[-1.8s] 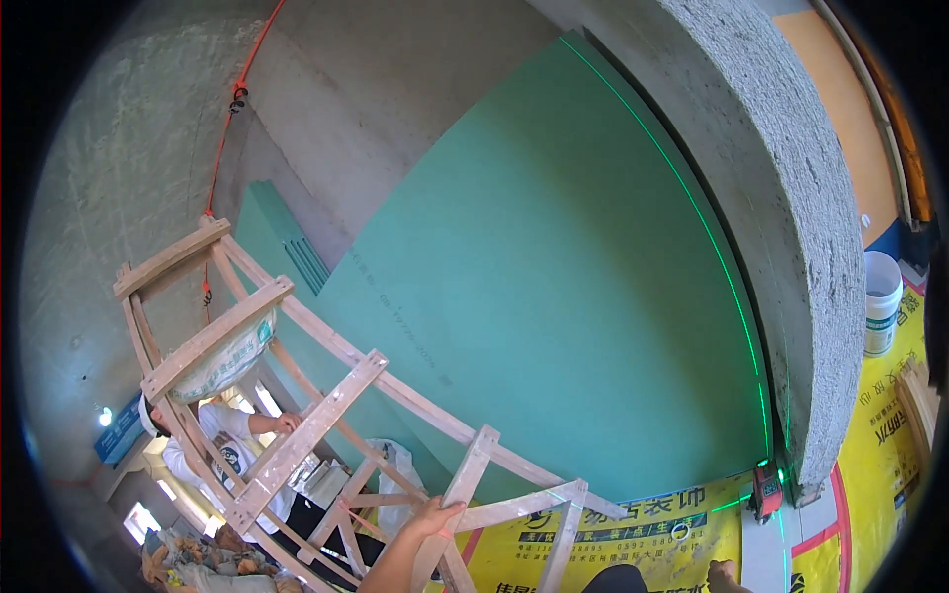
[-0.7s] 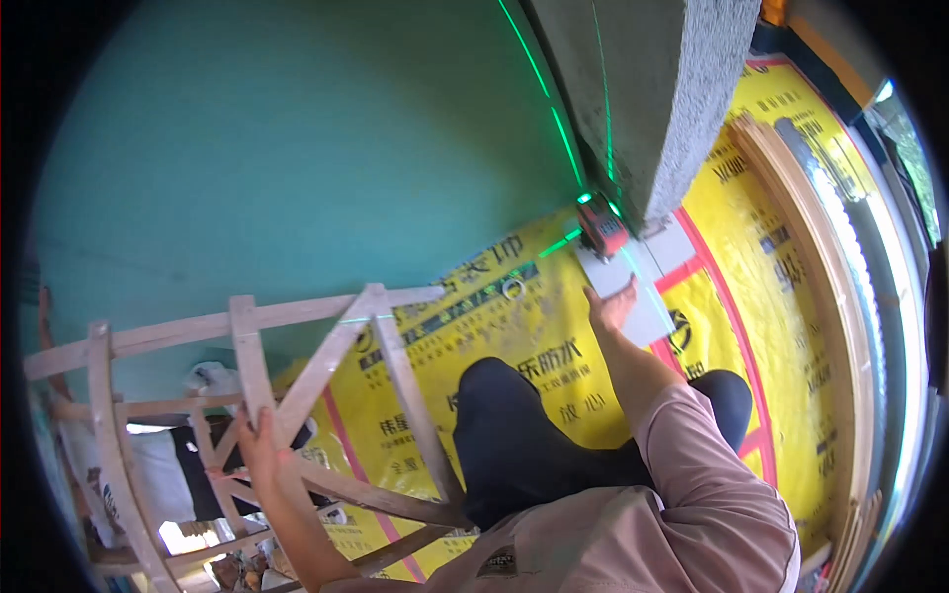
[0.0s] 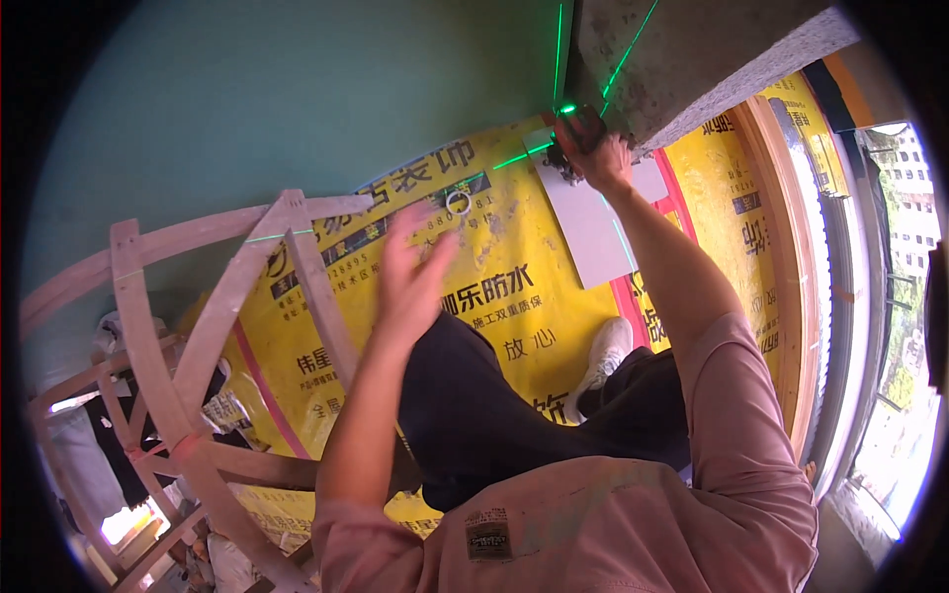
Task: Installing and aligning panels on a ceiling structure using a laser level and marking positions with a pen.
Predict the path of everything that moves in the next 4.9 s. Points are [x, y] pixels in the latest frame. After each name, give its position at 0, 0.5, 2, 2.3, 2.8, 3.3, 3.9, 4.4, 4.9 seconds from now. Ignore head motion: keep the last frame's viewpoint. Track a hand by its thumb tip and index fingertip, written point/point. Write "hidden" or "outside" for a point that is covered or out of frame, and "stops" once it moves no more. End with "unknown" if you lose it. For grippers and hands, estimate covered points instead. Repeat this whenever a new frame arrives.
red laser level: [578, 136] [566, 142] [659, 225] [664, 236] [726, 290] [811, 305] hidden hidden hidden
white rectangular tile: [586, 216] [579, 206] [579, 198] [579, 198] [561, 213] hidden hidden hidden hidden
left hand: [448, 237]/[430, 208] [594, 268]/[592, 271] [601, 258]/[578, 254] [592, 248]/[583, 253] [560, 249]/[550, 260] unknown
right hand: [564, 148]/[603, 123] [563, 141]/[583, 107] [664, 235]/[691, 211] [674, 249]/[694, 217] [722, 294]/[748, 272] [816, 421]/[837, 373] unknown

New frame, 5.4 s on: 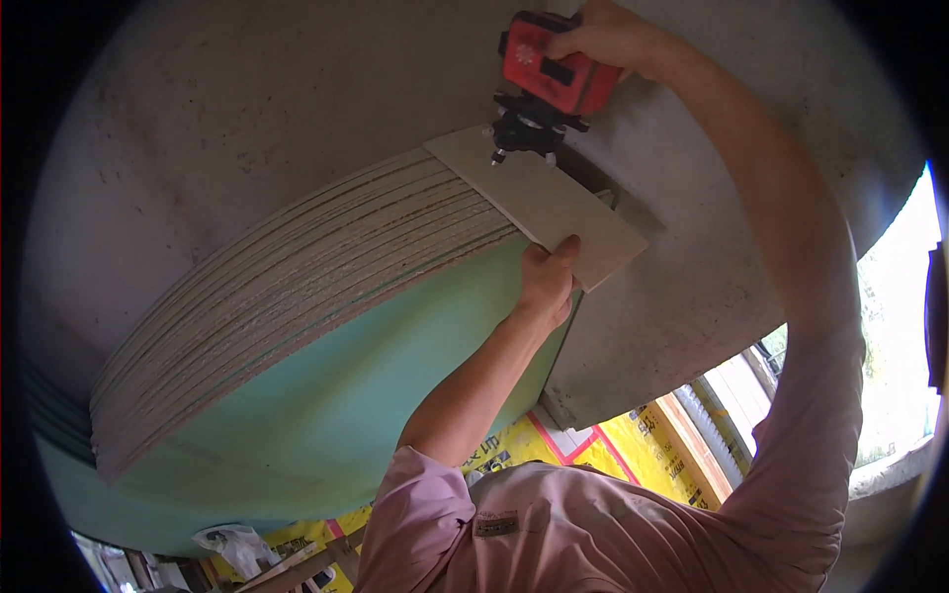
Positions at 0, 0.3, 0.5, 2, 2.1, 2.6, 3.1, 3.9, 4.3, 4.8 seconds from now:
red laser level: [553, 77] [535, 80] [527, 80] [523, 93] [526, 96] [528, 96] [532, 98] [541, 97] stops
left hand: [573, 237]/[573, 230] [569, 238]/[570, 235] [568, 242]/[585, 247] [433, 292]/[426, 272] [406, 265]/[393, 244] [390, 245]/[368, 227] [389, 244]/[368, 231] [390, 244]/[367, 228] [383, 246]/[360, 232] [382, 245]/[358, 230]
right hand: [557, 50]/[581, 39] [520, 56]/[544, 50] [514, 60]/[529, 58] [528, 89]/[556, 47] [533, 91]/[561, 49] [531, 93]/[565, 49] [527, 92]/[580, 46] [594, 413]/[597, 382] [581, 427]/[581, 397] [580, 437]/[575, 409]

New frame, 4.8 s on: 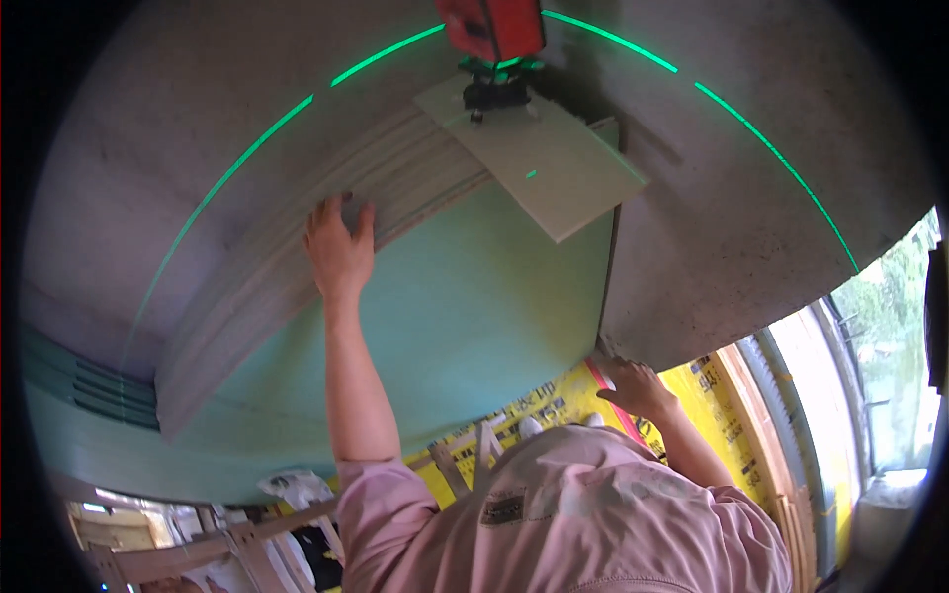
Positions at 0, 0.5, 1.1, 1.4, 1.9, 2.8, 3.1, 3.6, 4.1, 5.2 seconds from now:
left hand: [370, 206]/[349, 195] [362, 198]/[332, 189] [370, 203]/[348, 192] [375, 209]/[353, 195] [370, 207]/[349, 195] [372, 208]/[352, 196] [372, 207]/[352, 196] [372, 211]/[351, 198] [364, 200]/[339, 185] [337, 273]/[310, 268]
right hand: [602, 396]/[601, 364] [616, 397]/[609, 365] [606, 384]/[585, 329] outside outside [608, 220]/[590, 198] [609, 215]/[589, 196] [609, 219]/[591, 200] [611, 267]/[617, 201] [668, 437]/[669, 435]

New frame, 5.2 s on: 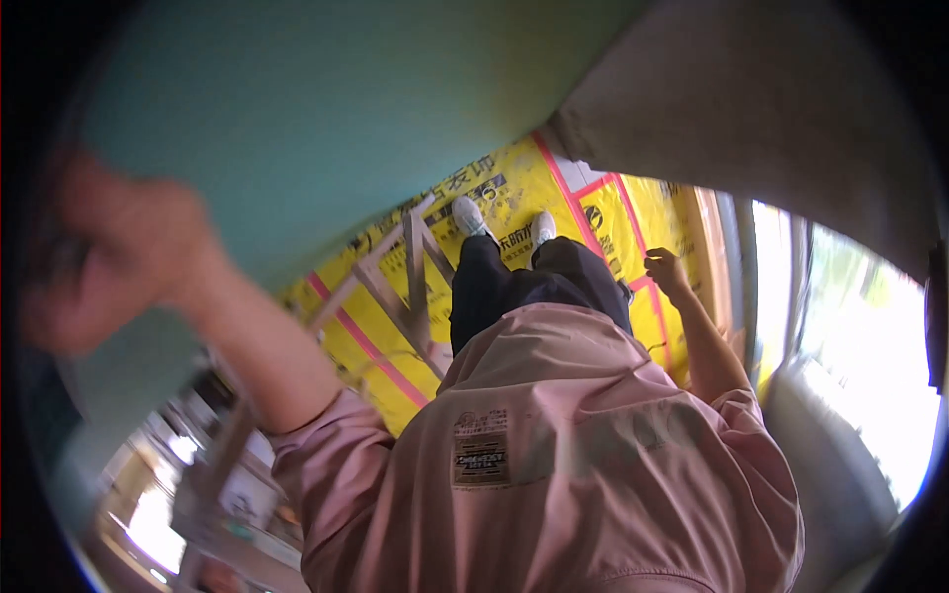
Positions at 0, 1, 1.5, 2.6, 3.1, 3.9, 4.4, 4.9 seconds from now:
small white ring: hidden [500, 195] [504, 251] outside outside hidden hidden hidden
right hand: [645, 261]/[645, 257] [502, 204]/[502, 199] [511, 239]/[507, 240] outside outside outside outside outside

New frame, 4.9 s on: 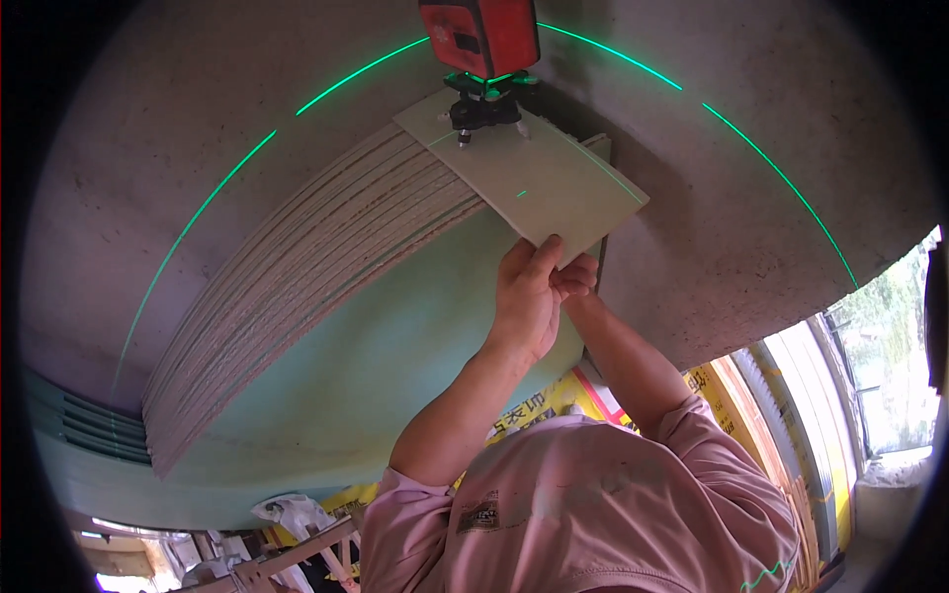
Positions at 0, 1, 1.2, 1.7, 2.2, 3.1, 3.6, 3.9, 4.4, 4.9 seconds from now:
left hand: [555, 238]/[569, 241] [536, 251]/[555, 253] [469, 274]/[475, 268] [392, 202]/[359, 181] [409, 211]/[375, 183] [407, 213]/[372, 189] unknown
right hand: [575, 226]/[553, 215] [568, 256]/[588, 224] [645, 310]/[690, 272] outside outside outside outside outside outside outside

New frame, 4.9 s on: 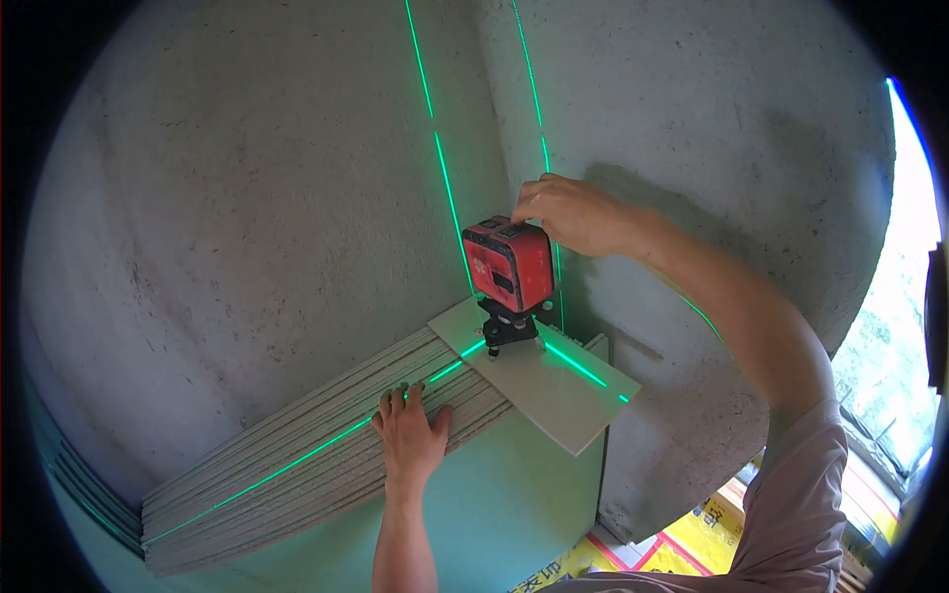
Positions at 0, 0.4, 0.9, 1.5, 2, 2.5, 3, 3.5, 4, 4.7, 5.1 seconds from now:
left hand: [445, 412]/[417, 389] [442, 404]/[414, 379] [444, 401]/[416, 381] [444, 406]/[415, 385] [445, 400]/[422, 378] [452, 383]/[423, 357] [479, 372]/[452, 342] [479, 399]/[470, 385] [542, 396]/[531, 384] [548, 397]/[537, 381] [559, 386]/[552, 372]
right hand: [554, 223]/[523, 224] [535, 275]/[563, 222] [498, 304]/[546, 239] [500, 306]/[537, 260] [500, 287]/[541, 243] [629, 373]/[644, 346] [593, 391]/[577, 384] [580, 397]/[568, 382] [581, 398]/[566, 385] [586, 399]/[574, 381] unknown

